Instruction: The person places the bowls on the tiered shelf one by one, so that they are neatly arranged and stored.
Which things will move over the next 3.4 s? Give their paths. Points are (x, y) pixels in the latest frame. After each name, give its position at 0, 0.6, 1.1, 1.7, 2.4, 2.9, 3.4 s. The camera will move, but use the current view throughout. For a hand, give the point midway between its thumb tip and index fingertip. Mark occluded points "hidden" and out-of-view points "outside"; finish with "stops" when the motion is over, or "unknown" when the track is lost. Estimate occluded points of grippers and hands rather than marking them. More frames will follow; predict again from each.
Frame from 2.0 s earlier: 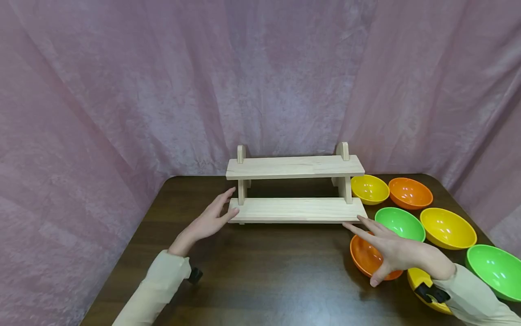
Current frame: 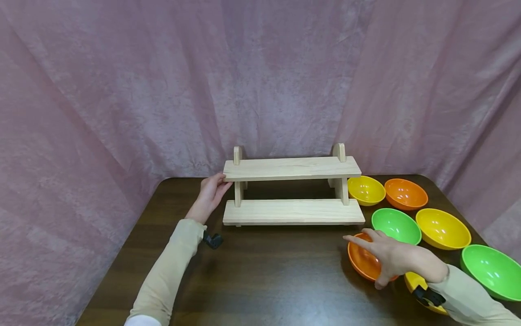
orange plastic bowl: (371, 257) (367, 252) (362, 245) (362, 234) (361, 225) (360, 219) (359, 214)
right hand: (355, 261) (350, 254) (345, 247) (346, 236) (346, 226) (345, 220) (346, 215)

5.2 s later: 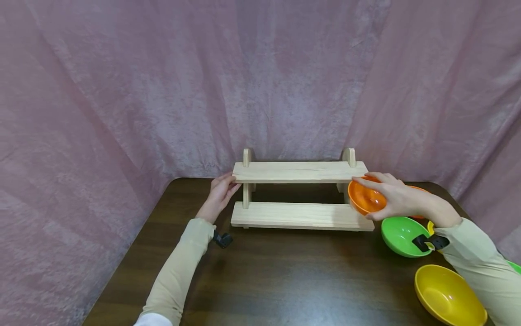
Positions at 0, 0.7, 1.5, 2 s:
orange plastic bowl: (368, 196) (367, 190) (363, 183) (361, 175)
right hand: (355, 198) (355, 192) (352, 184) (350, 176)

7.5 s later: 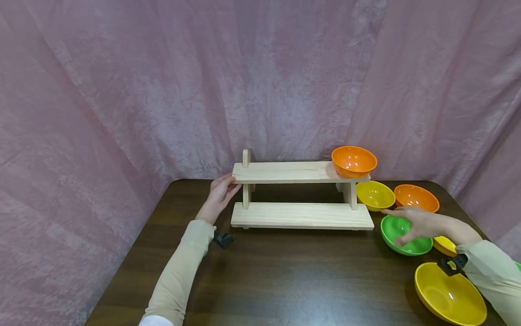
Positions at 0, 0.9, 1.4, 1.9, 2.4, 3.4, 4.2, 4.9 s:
green plastic bowl: (406, 235) (406, 235) (404, 234) (402, 231) (401, 226) (398, 223) (391, 219) (385, 216)
right hand: (384, 228) (390, 234) (388, 233) (386, 229) (382, 224) (380, 221) (373, 218) (368, 217)

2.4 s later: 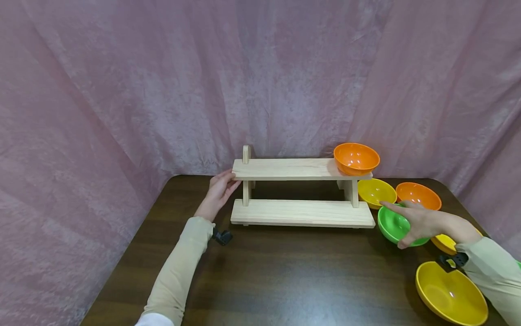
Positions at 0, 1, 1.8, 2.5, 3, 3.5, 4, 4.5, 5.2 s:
green plastic bowl: (403, 225) (400, 222) (393, 218) (387, 216) (385, 216) (379, 215) (375, 212) (369, 211) (360, 208)
right hand: (384, 223) (381, 220) (375, 217) (370, 215) (367, 216) (363, 215) (357, 213) (352, 213) (343, 209)

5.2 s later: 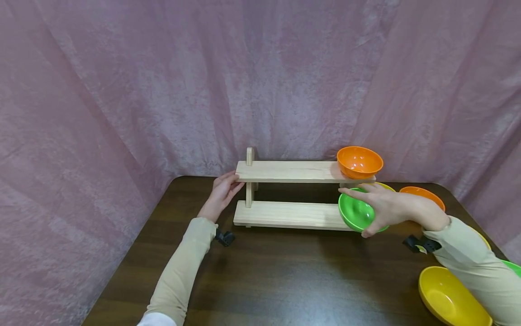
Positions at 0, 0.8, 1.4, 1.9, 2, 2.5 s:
green plastic bowl: (363, 211) (353, 206) (344, 201) (331, 193) (328, 190) (322, 184)
right hand: (346, 211) (340, 208) (330, 204) (319, 195) (317, 193) (311, 186)

